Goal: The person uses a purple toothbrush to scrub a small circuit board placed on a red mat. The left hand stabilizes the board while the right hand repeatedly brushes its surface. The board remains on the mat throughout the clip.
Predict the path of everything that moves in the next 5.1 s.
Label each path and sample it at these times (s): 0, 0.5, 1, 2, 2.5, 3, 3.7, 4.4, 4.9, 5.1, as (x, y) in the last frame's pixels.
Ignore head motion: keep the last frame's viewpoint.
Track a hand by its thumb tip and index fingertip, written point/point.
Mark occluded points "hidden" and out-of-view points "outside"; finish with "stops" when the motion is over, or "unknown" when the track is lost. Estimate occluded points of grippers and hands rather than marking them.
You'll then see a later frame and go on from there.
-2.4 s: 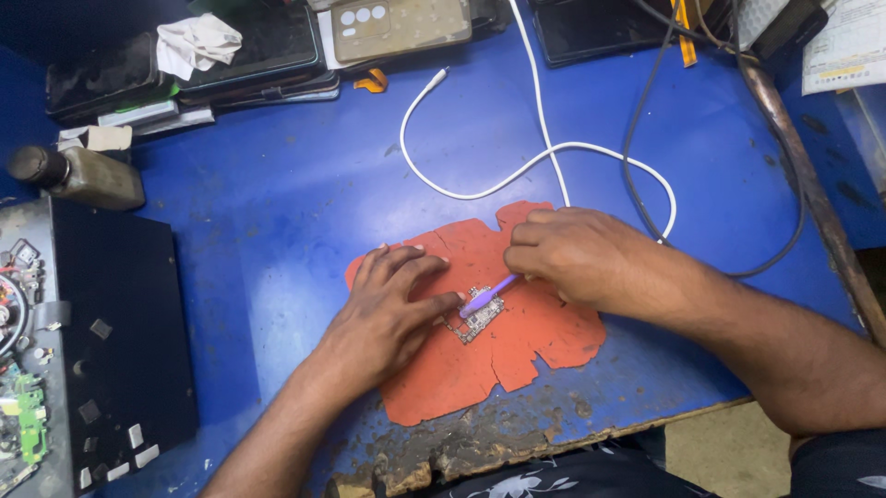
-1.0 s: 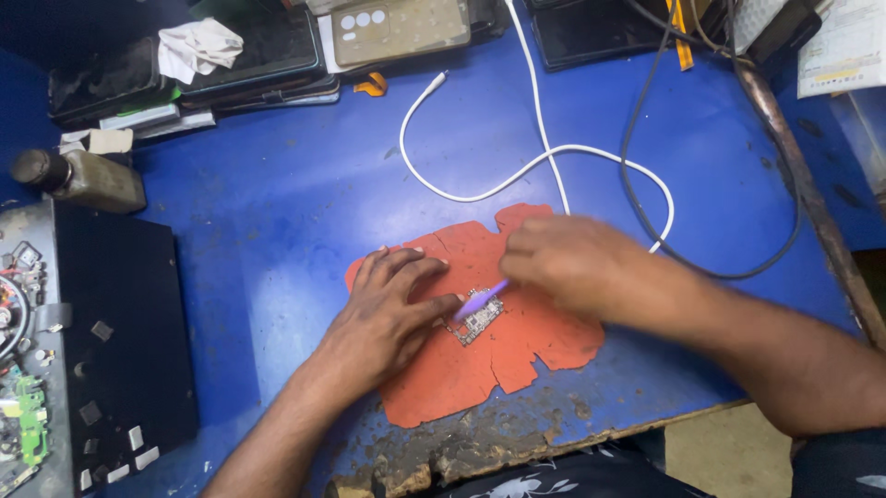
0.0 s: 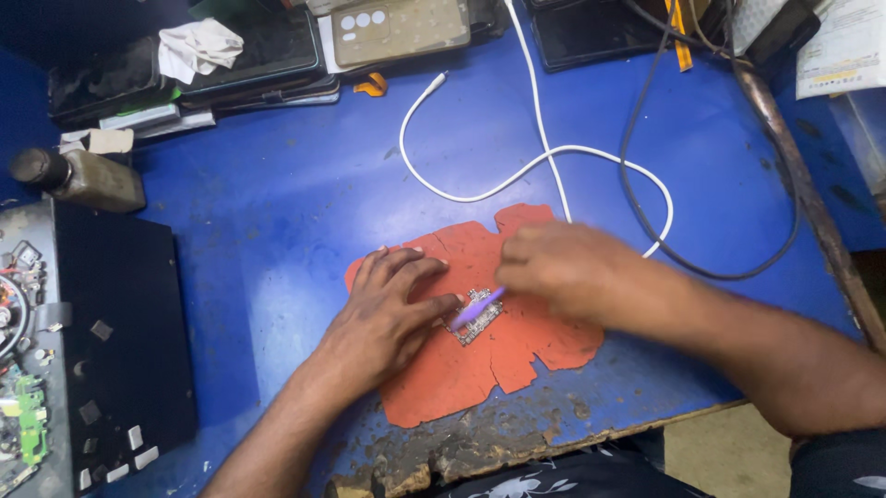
purple toothbrush: (490, 299) (506, 280) (488, 305) (487, 305) (505, 280) (484, 310) (502, 295) (509, 277) (490, 307) (514, 268)
right hand: (543, 285)/(521, 277) (551, 293)/(528, 272) (533, 288)/(522, 281) (527, 288)/(522, 283) (549, 294)/(537, 279) (533, 289)/(522, 287) (550, 298)/(526, 284) (548, 276)/(534, 270) (532, 289)/(519, 284) (557, 261)/(551, 250)

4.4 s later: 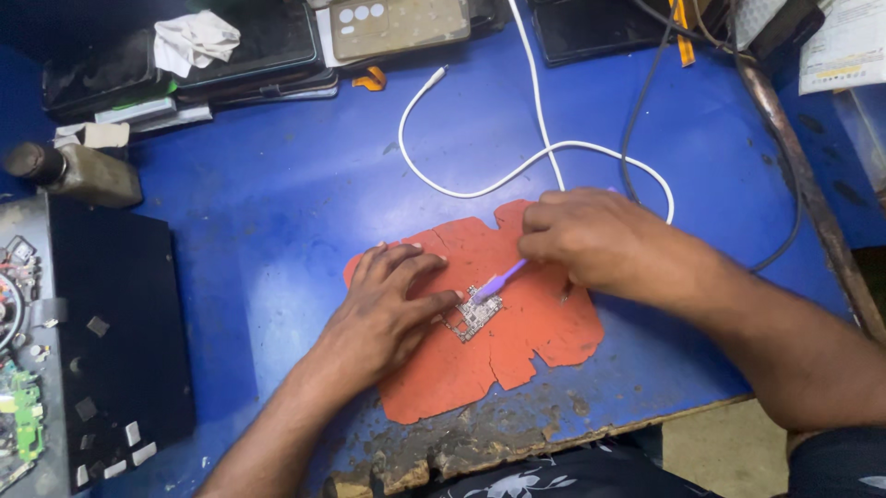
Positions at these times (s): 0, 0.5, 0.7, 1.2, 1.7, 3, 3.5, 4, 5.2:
purple toothbrush: (509, 274) (490, 304) (514, 265) (500, 281) (500, 291) (492, 290) (506, 275) (497, 277) (510, 266)
right hand: (549, 273)/(535, 268) (532, 286)/(519, 282) (558, 258)/(551, 247) (527, 267)/(522, 256) (528, 282)/(527, 269) (535, 262)/(531, 255) (536, 275)/(526, 260) (534, 270)/(528, 254) (537, 261)/(528, 249)

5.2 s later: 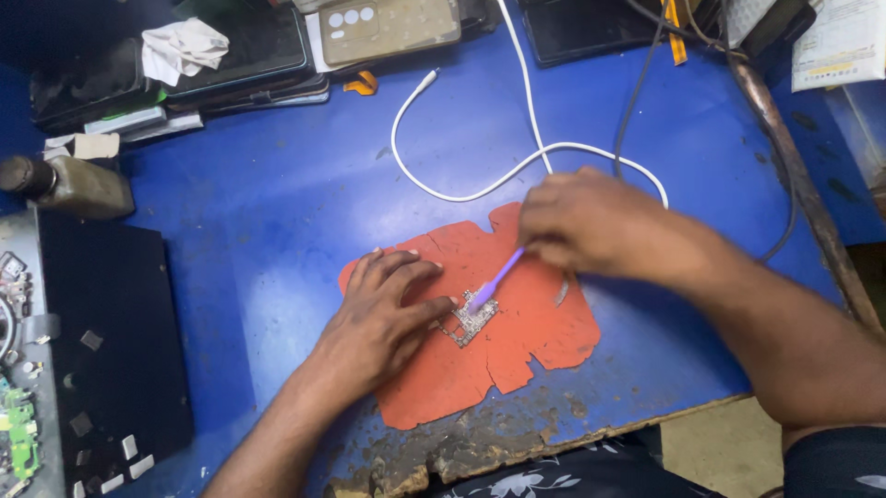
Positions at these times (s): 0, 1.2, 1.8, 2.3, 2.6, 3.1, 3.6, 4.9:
purple toothbrush: (505, 270) (488, 285) (507, 266) (485, 297) (483, 293) (504, 269) (489, 283) (496, 272)

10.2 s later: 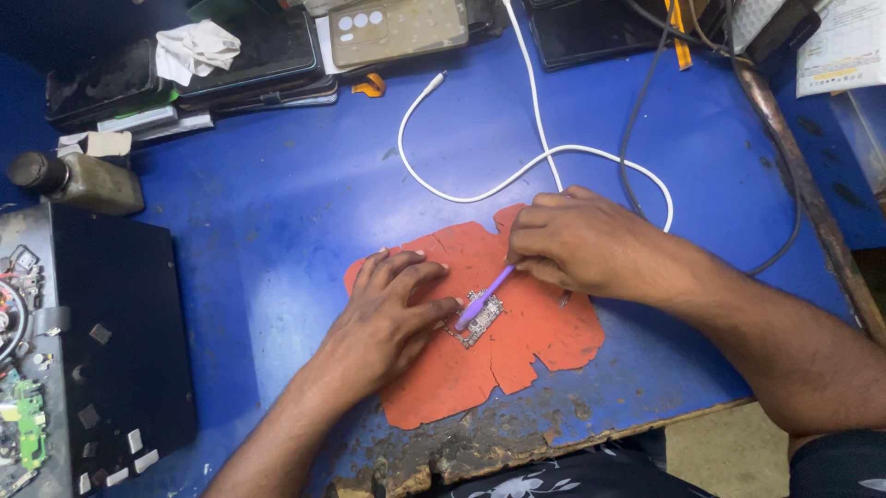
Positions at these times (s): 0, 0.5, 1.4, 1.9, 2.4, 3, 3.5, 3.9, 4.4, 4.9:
purple toothbrush: (496, 285) (500, 276) (499, 274) (501, 288) (503, 271) (512, 266) (491, 292) (490, 295) (506, 273) (496, 290)
right hand: (528, 275)/(520, 263) (533, 265)/(525, 253) (538, 270)/(528, 257) (534, 284)/(524, 270) (535, 263)/(528, 251) (539, 262)/(533, 249) (530, 275)/(529, 260) (532, 277)/(529, 262) (534, 268)/(529, 255) (535, 275)/(534, 261)

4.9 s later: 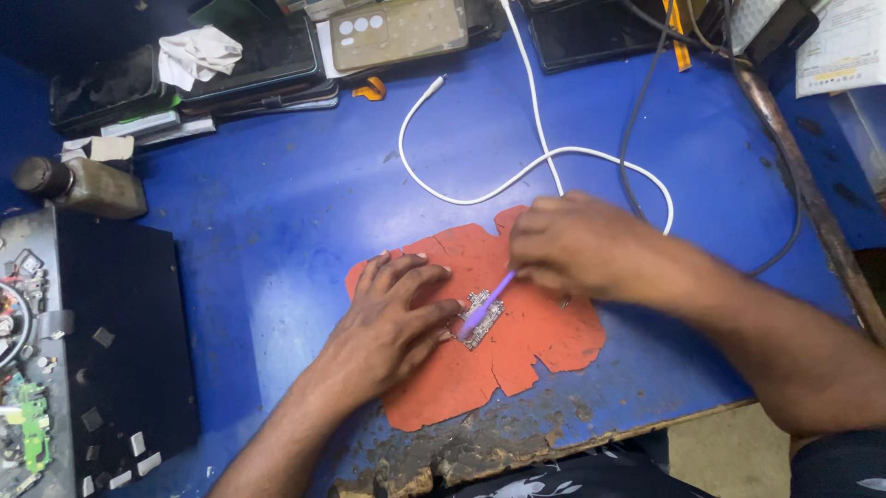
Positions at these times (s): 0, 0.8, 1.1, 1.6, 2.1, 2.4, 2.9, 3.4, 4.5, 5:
purple toothbrush: (497, 292) (516, 267) (512, 273) (492, 294) (511, 274) (502, 288) (504, 276) (498, 291) (511, 268) (490, 297)

